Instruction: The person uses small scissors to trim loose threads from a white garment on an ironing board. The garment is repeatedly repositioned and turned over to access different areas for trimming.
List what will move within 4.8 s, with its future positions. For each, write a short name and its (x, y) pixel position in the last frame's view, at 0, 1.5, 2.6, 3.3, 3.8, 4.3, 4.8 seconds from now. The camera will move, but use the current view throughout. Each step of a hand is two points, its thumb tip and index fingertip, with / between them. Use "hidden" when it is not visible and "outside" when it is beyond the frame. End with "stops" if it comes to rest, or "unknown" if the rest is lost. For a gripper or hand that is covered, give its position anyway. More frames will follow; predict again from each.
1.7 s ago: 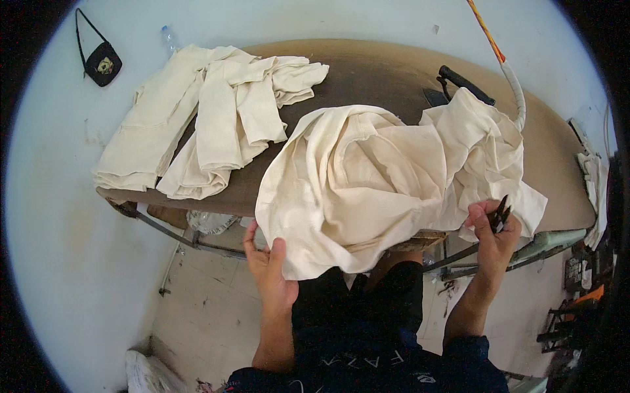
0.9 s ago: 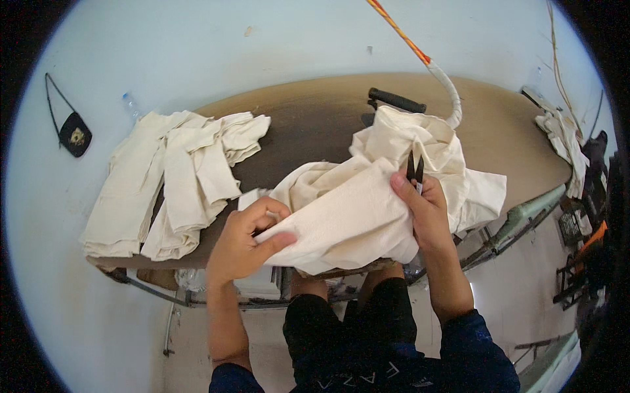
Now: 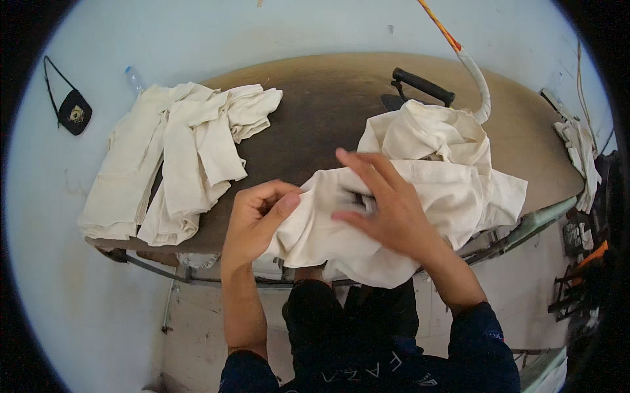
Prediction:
cream-white garment: (384, 211) (390, 209) (386, 191) (386, 179) (387, 177) stops
small black thread snips: (360, 201) (385, 158) (370, 129) (331, 177) (330, 179) (338, 179) (375, 190)
left hand: (296, 205)/(295, 197) (315, 213)/(311, 207) (308, 186)/(305, 177) (301, 189)/(302, 184) (303, 189)/(307, 186) (314, 198)/(317, 192) (294, 250)/(284, 243)
right hand: (348, 206)/(355, 175) (356, 170)/(359, 170) (344, 137)/(346, 127) (338, 191)/(331, 177) (335, 193)/(328, 181) (328, 198)/(313, 156) (368, 195)/(364, 177)

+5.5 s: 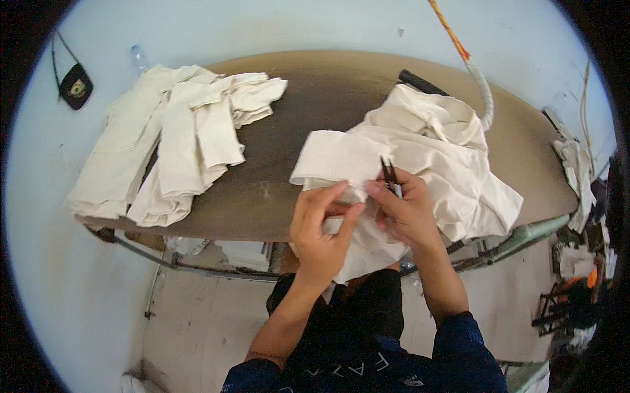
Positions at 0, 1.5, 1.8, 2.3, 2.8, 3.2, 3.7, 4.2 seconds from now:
cream-white garment: (389, 177) (387, 175) (386, 176) (387, 182) (386, 188) (357, 174) (348, 164) (354, 155)
small black thread snips: (390, 177) (363, 212) (376, 224) (402, 176) (407, 168) (387, 229) (462, 104) (368, 118)
left hand: (359, 207)/(346, 187) (345, 198)/(348, 196) (340, 198)/(348, 194) (279, 249)/(282, 260) (338, 238)/(327, 231) (268, 182)/(272, 175) (257, 209)/(250, 198) (352, 235)/(347, 195)
right hand: (368, 185)/(370, 187) (373, 206)/(355, 223) (379, 210)/(364, 223) (383, 184)/(386, 181) (390, 180)/(392, 174) (375, 238)/(383, 208) (442, 95)/(443, 88) (365, 132)/(380, 122)

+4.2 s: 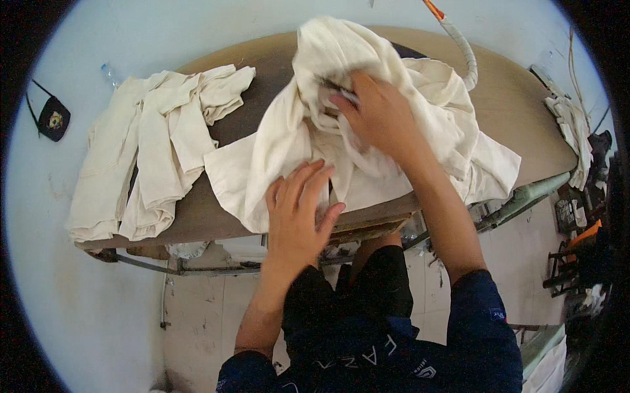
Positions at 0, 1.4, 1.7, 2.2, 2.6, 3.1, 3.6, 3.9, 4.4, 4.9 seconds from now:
cream-white garment: (330, 133) (342, 138) (344, 139) (347, 136) (353, 136) (344, 139) (335, 147) (336, 142) stops
small black thread snips: (341, 91) (369, 221) (404, 222) (391, 180) (389, 183) (392, 188) (361, 238) (380, 230) (346, 251) (349, 241)
left hand: (340, 217)/(328, 176) (298, 225)/(307, 217) (277, 231)/(262, 217) (359, 164)/(358, 151) (345, 148)/(344, 148) (349, 262)/(344, 268) (310, 229)/(313, 216) (309, 227)/(307, 200) (311, 231)/(309, 198) (313, 236)/(321, 202)
right hand: (339, 107)/(354, 94) (358, 224)/(359, 196) (382, 225)/(382, 192) (379, 180)/(392, 164) (379, 184)/(389, 165) (380, 190)/(387, 170) (346, 231)/(365, 225) (353, 228)/(366, 229) (356, 244)/(335, 261) (354, 242)/(336, 260)

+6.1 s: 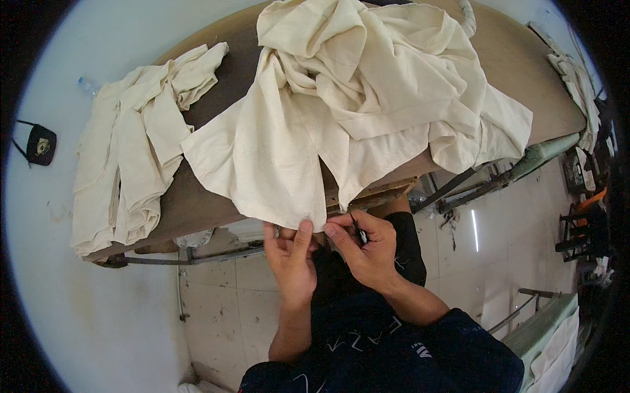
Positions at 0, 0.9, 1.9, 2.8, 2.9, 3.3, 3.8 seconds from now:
small black thread snips: (358, 230) (348, 232) (345, 228) (354, 222) (354, 229) (394, 216) (347, 233)
left hand: (301, 225)/(284, 210) (309, 215)/(302, 204) (316, 220)/(309, 209) (314, 219)/(304, 209) (314, 219)/(306, 209) (310, 217)/(302, 210) (309, 214)/(301, 207)
right hand: (326, 228)/(329, 221) (335, 238)/(336, 211) (331, 232)/(337, 212) (337, 228)/(349, 202) (331, 231)/(343, 203) (340, 217)/(343, 207) (336, 231)/(343, 208)

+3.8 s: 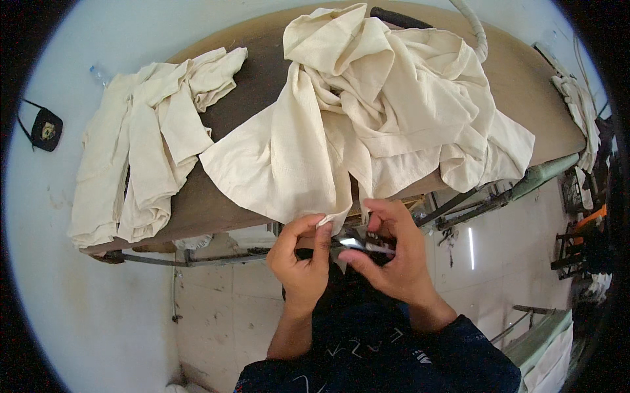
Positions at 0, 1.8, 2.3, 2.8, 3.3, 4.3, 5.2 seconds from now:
small black thread snips: (362, 244) (383, 223) (399, 199) (393, 202) (393, 200) (402, 185) (415, 178)
left hand: (325, 224)/(318, 217) (308, 222)/(305, 216) (375, 221)/(365, 199) (359, 219)/(351, 201) (345, 212)/(354, 205) (352, 216)/(349, 206) (360, 265)/(360, 257)
right hand: (351, 241)/(359, 220) (355, 220)/(372, 202) (383, 202)/(380, 201) (372, 205)/(371, 200) (374, 204)/(373, 200) (385, 194)/(381, 195) (396, 190)/(394, 192)

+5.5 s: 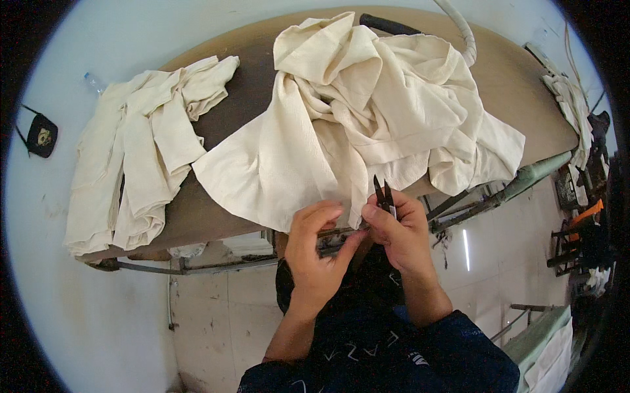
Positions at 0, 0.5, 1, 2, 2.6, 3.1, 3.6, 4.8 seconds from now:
small black thread snips: (385, 197) (369, 214) (375, 209) (360, 219) (380, 206) (379, 215) (389, 189) (390, 222)
left hand: (353, 230)/(337, 212) (340, 216)/(331, 202) (330, 201)/(334, 204) (310, 210)/(310, 208) (340, 215)/(336, 204) (342, 213)/(338, 202) (344, 214)/(341, 207) (346, 213)/(335, 204)
right hand: (365, 207)/(364, 209) (357, 213)/(350, 191) (352, 209)/(355, 200) (347, 222)/(350, 209) (358, 209)/(367, 186) (359, 223)/(359, 198) (362, 205)/(363, 194) (371, 228)/(379, 205)

